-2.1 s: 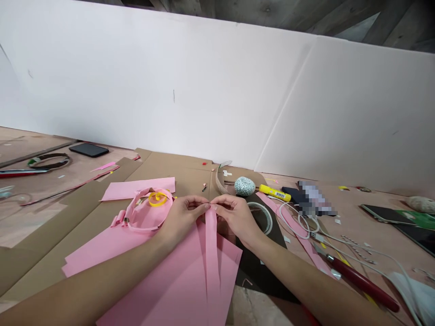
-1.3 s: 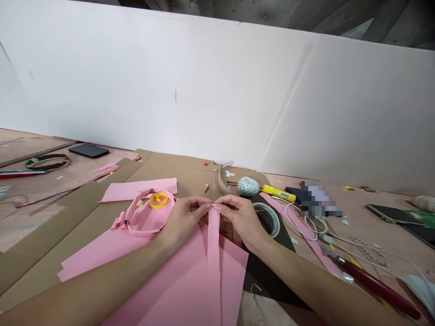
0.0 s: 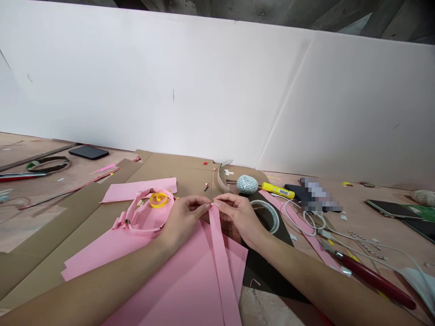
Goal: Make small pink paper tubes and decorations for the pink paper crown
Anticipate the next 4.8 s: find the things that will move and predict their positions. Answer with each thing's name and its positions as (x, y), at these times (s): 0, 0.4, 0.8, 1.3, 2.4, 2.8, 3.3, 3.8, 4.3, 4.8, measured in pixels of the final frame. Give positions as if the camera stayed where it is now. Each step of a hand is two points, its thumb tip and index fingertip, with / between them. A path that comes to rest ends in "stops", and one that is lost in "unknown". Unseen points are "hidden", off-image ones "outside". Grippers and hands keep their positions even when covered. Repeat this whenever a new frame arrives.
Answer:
pink paper strip for a small tube: (220, 252) (221, 252) (223, 254) (256, 256) (215, 259) (214, 258) (214, 259) (223, 260) (221, 260) (246, 246)
left hand: (213, 204)/(214, 207) (213, 202)/(215, 208) (214, 204)/(214, 206) (223, 214)/(226, 209) (212, 206)/(211, 211) (212, 207)/(212, 212) (212, 206)/(213, 210) (213, 208)/(212, 211) (212, 208)/(210, 211) (219, 220)/(221, 215)
right hand: (213, 203)/(213, 204) (212, 205)/(214, 205) (213, 204)/(212, 204) (218, 210)/(212, 190) (210, 207)/(214, 207) (210, 209)/(214, 208) (212, 208)/(212, 207) (210, 209)/(211, 208) (213, 207)/(211, 208) (213, 209)/(213, 211)

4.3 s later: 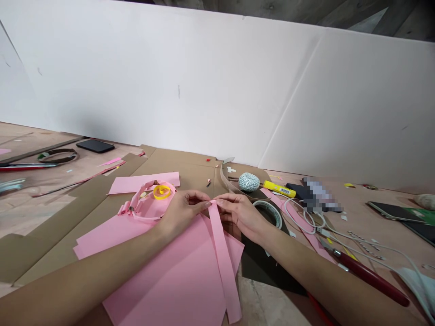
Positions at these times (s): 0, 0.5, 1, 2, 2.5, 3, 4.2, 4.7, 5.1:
pink paper strip for a small tube: (222, 251) (246, 239) (248, 237) (244, 240) (222, 244) (222, 247) (221, 249) (222, 256) (220, 256)
left hand: (214, 202)/(213, 205) (221, 213)/(223, 209) (221, 215)/(225, 213) (220, 202)/(221, 200) (214, 203)/(214, 207) (213, 203)/(213, 209) unknown
right hand: (216, 201)/(213, 202) (216, 202)/(216, 205) (217, 207)/(216, 196) (215, 203)/(217, 204) (211, 203)/(212, 205) (210, 205)/(212, 205) stops

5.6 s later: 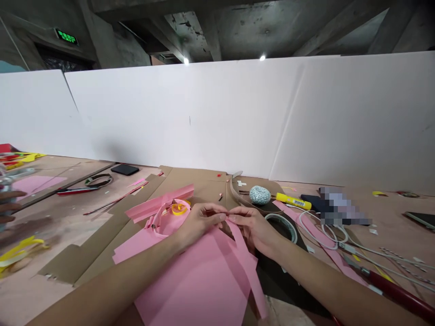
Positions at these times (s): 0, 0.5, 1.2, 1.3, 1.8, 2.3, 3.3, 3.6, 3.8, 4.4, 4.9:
pink paper strip for a small tube: (246, 258) (254, 272) (252, 270) (251, 269) (232, 268) (229, 261) (232, 249) (236, 249) (245, 247) (245, 242) (241, 235)
left hand: (228, 215)/(228, 216) (227, 248)/(234, 243) (222, 247)/(223, 248) (224, 244)/(227, 242) (224, 220)/(225, 225) (225, 220)/(226, 224) (225, 214)/(226, 220) (227, 219)/(227, 220) (231, 227)/(233, 221) (223, 235)/(226, 237) (228, 219)/(228, 221)
right hand: (227, 218)/(227, 215) (225, 239)/(216, 214) (219, 238)/(219, 234) (220, 236)/(221, 232) (222, 222)/(225, 221) (223, 221)/(225, 220) (225, 218)/(227, 216) (226, 217)/(228, 215) (227, 220)/(224, 208) (221, 228)/(221, 219) (225, 217)/(227, 214)

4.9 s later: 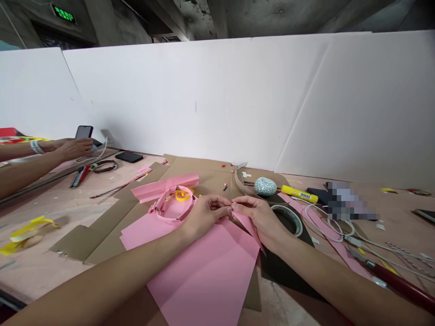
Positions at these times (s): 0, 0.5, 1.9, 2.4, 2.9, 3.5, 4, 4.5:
pink paper strip for a small tube: (246, 223) (231, 235) (230, 227) (233, 222) (231, 218) (229, 215) (228, 213) (230, 210)

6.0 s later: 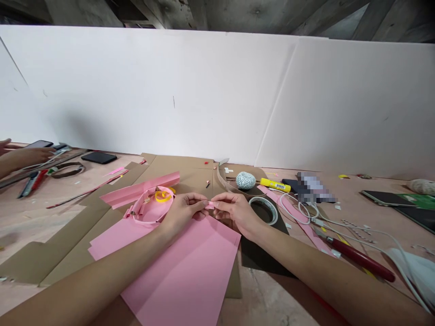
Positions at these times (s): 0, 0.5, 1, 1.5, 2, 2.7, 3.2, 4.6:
pink paper strip for a small tube: (209, 206) (210, 203) (210, 204) (208, 203) (209, 200) (192, 177) hidden hidden
left hand: (212, 200)/(210, 204) (211, 201)/(208, 203) (213, 207)/(212, 207) (209, 203)/(214, 204) (212, 205)/(213, 199) (196, 179)/(198, 176) (134, 200)/(134, 208) unknown
right hand: (210, 202)/(211, 203) (211, 202)/(211, 202) (212, 202)/(212, 202) (212, 202)/(209, 201) (212, 200)/(211, 201) (207, 205)/(203, 211) (206, 207)/(206, 219) (206, 206)/(209, 221)

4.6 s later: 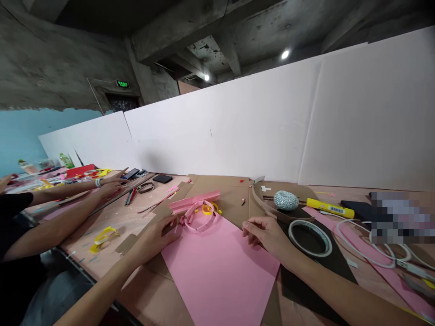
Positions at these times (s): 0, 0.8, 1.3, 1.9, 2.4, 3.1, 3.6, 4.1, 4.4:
flat pink paper strip: (357, 244) (357, 244) (357, 244) (357, 244) (355, 237) (317, 197) (303, 208) (257, 240) (263, 248)
right hand: (242, 220)/(246, 234) (260, 183)/(261, 195) (385, 215)/(392, 228) (380, 257)/(389, 261) (395, 260)/(392, 257) (318, 202)/(320, 206) (308, 168)/(313, 173) (260, 200)/(260, 204) (291, 233)/(303, 240)

